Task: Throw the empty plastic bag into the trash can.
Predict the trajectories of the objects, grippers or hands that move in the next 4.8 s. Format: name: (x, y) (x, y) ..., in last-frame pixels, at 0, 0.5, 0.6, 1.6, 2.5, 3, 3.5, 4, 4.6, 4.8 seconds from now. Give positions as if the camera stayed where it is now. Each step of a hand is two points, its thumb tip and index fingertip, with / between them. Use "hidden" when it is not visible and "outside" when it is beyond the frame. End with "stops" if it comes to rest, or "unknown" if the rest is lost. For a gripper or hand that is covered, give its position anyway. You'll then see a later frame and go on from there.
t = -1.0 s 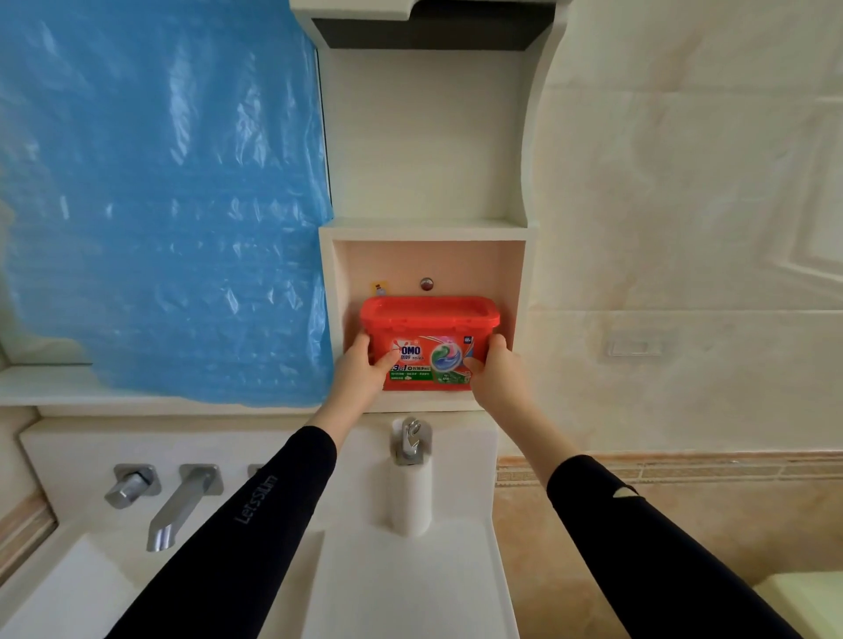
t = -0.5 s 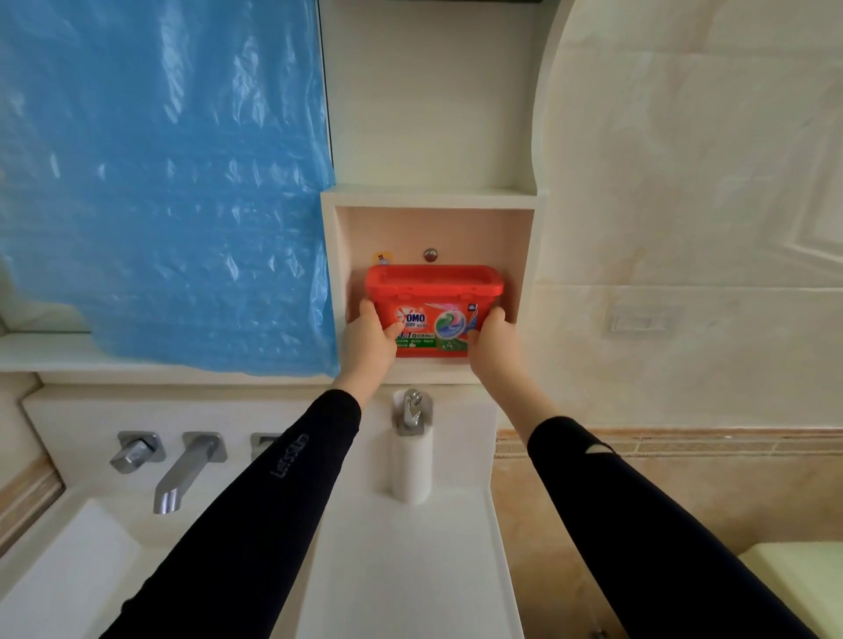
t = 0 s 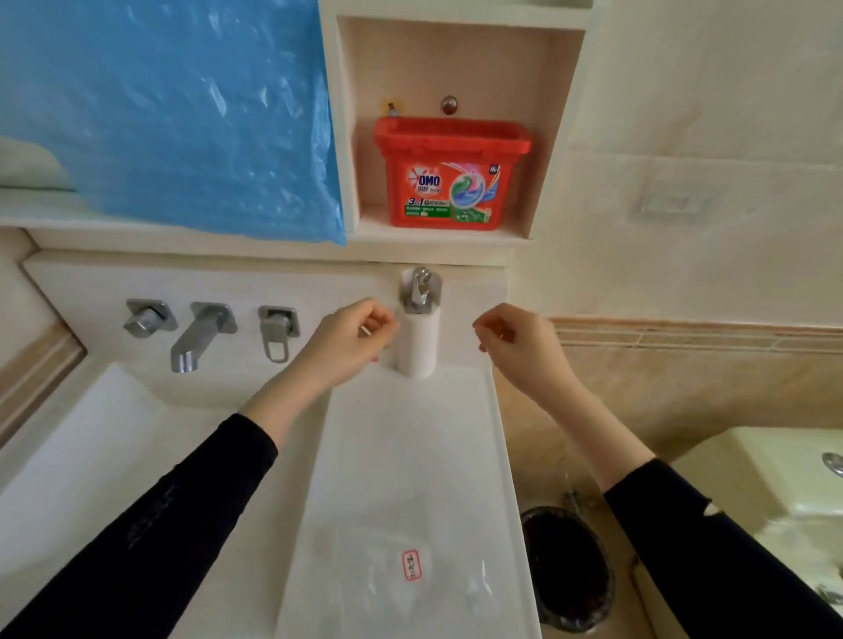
clear plastic bag: (408, 569) (408, 569) (408, 569) (420, 399) (465, 420) (530, 455) (688, 492) (685, 557) (593, 560) (589, 553)
left hand: (394, 325)/(394, 330) (398, 551)/(385, 503) (396, 561)/(389, 513) (372, 373)/(340, 349) (411, 409)/(422, 409) (499, 433)/(503, 412) (661, 457)/(673, 435) (663, 518)/(670, 515) (572, 532)/(573, 530) (571, 535)/(574, 535)
right hand: (485, 327)/(477, 331) (459, 471)/(459, 466) (459, 475)/(458, 472) (461, 425)/(456, 432) (498, 426)/(479, 400) (550, 457)/(554, 441) (721, 521)/(722, 514) (716, 588)/(712, 584) (609, 583)/(619, 580) (607, 573)/(613, 572)

